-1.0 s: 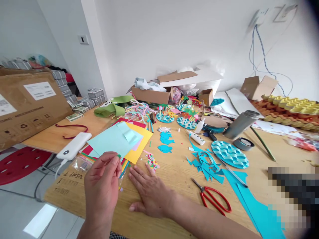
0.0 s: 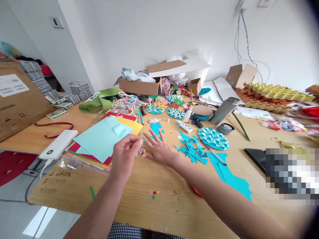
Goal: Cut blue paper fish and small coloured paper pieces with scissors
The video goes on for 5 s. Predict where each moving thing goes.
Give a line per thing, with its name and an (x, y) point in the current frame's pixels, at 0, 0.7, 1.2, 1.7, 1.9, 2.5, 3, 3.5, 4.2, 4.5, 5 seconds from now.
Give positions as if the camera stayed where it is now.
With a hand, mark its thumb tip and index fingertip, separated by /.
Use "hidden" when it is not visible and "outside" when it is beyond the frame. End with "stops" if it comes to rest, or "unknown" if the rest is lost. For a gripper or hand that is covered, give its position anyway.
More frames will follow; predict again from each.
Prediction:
red-handled scissors: (195, 191) (193, 178) (180, 149) (172, 150) (172, 151) (174, 152) (170, 159) (169, 159) (168, 159) (174, 152) (174, 152)
small green paper piece: (143, 139) (153, 146) (159, 149) (161, 151) (163, 154) (160, 149) (159, 147) (159, 148) (159, 149) (162, 152) (164, 155)
left hand: (143, 140)/(142, 143) (153, 145)/(151, 148) (159, 149)/(157, 152) (162, 150)/(160, 155) (163, 154)/(163, 157) (161, 150)/(159, 153) (160, 148)/(159, 151) (161, 149)/(160, 152) (160, 148)/(159, 152) (164, 150)/(162, 156) (166, 155)/(164, 161)
right hand: (141, 157)/(140, 138) (196, 184)/(189, 174) (181, 152)/(177, 153) (162, 152)/(169, 151) (162, 152)/(169, 152) (165, 150)/(169, 155) (159, 156)/(164, 162) (157, 159)/(165, 163) (157, 158)/(165, 163) (163, 153)/(169, 154) (163, 153)/(170, 154)

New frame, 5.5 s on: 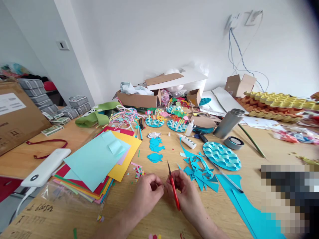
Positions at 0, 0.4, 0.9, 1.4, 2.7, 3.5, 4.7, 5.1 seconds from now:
red-handled scissors: (174, 187) (169, 195) stops
small green paper piece: (164, 185) (159, 173) stops
left hand: (166, 186)/(164, 190) (160, 173)/(159, 176) stops
right hand: (163, 180)/(171, 183) (158, 187)/(166, 193) stops

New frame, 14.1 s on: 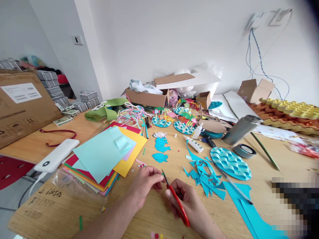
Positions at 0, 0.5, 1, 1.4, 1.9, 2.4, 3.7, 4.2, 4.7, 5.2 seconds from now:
red-handled scissors: (175, 198) (175, 197) (176, 198) (175, 198) (175, 198) (175, 198) (180, 195) (185, 192) stops
small green paper piece: (162, 174) (163, 174) (163, 174) (163, 174) (162, 174) (162, 174) (155, 238) stops
left hand: (165, 177)/(163, 179) (165, 176)/(163, 179) (164, 177)/(162, 179) (164, 175)/(162, 178) (164, 176)/(162, 178) (162, 176)/(161, 177) (152, 224)/(152, 228) (152, 179)/(153, 184) (151, 180)/(151, 184) (151, 179)/(151, 181)
right hand: (163, 188)/(171, 197) (162, 189)/(171, 197) (163, 189)/(171, 197) (163, 189)/(171, 197) (162, 189)/(171, 197) (162, 190)/(170, 197) (167, 187)/(175, 194) (176, 179)/(181, 191) stops

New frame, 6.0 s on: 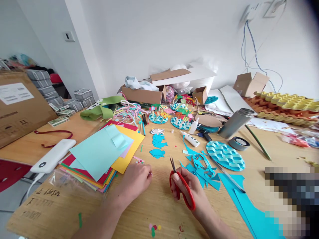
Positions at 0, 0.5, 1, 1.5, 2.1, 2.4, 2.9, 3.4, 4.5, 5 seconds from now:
left hand: (149, 173)/(149, 177) (149, 173)/(149, 177) (149, 173)/(149, 175) (148, 174)/(149, 175) (165, 176)/(160, 177) (170, 179)/(163, 181) (164, 178)/(164, 183) (163, 178)/(163, 182) (162, 179)/(165, 182) (165, 178)/(163, 181)
right hand: (171, 175)/(176, 183) (170, 175)/(175, 184) (171, 176)/(176, 185) (170, 176)/(175, 184) (162, 184)/(170, 181) (162, 184)/(171, 180) (163, 179)/(172, 181) (164, 176)/(173, 179) stops

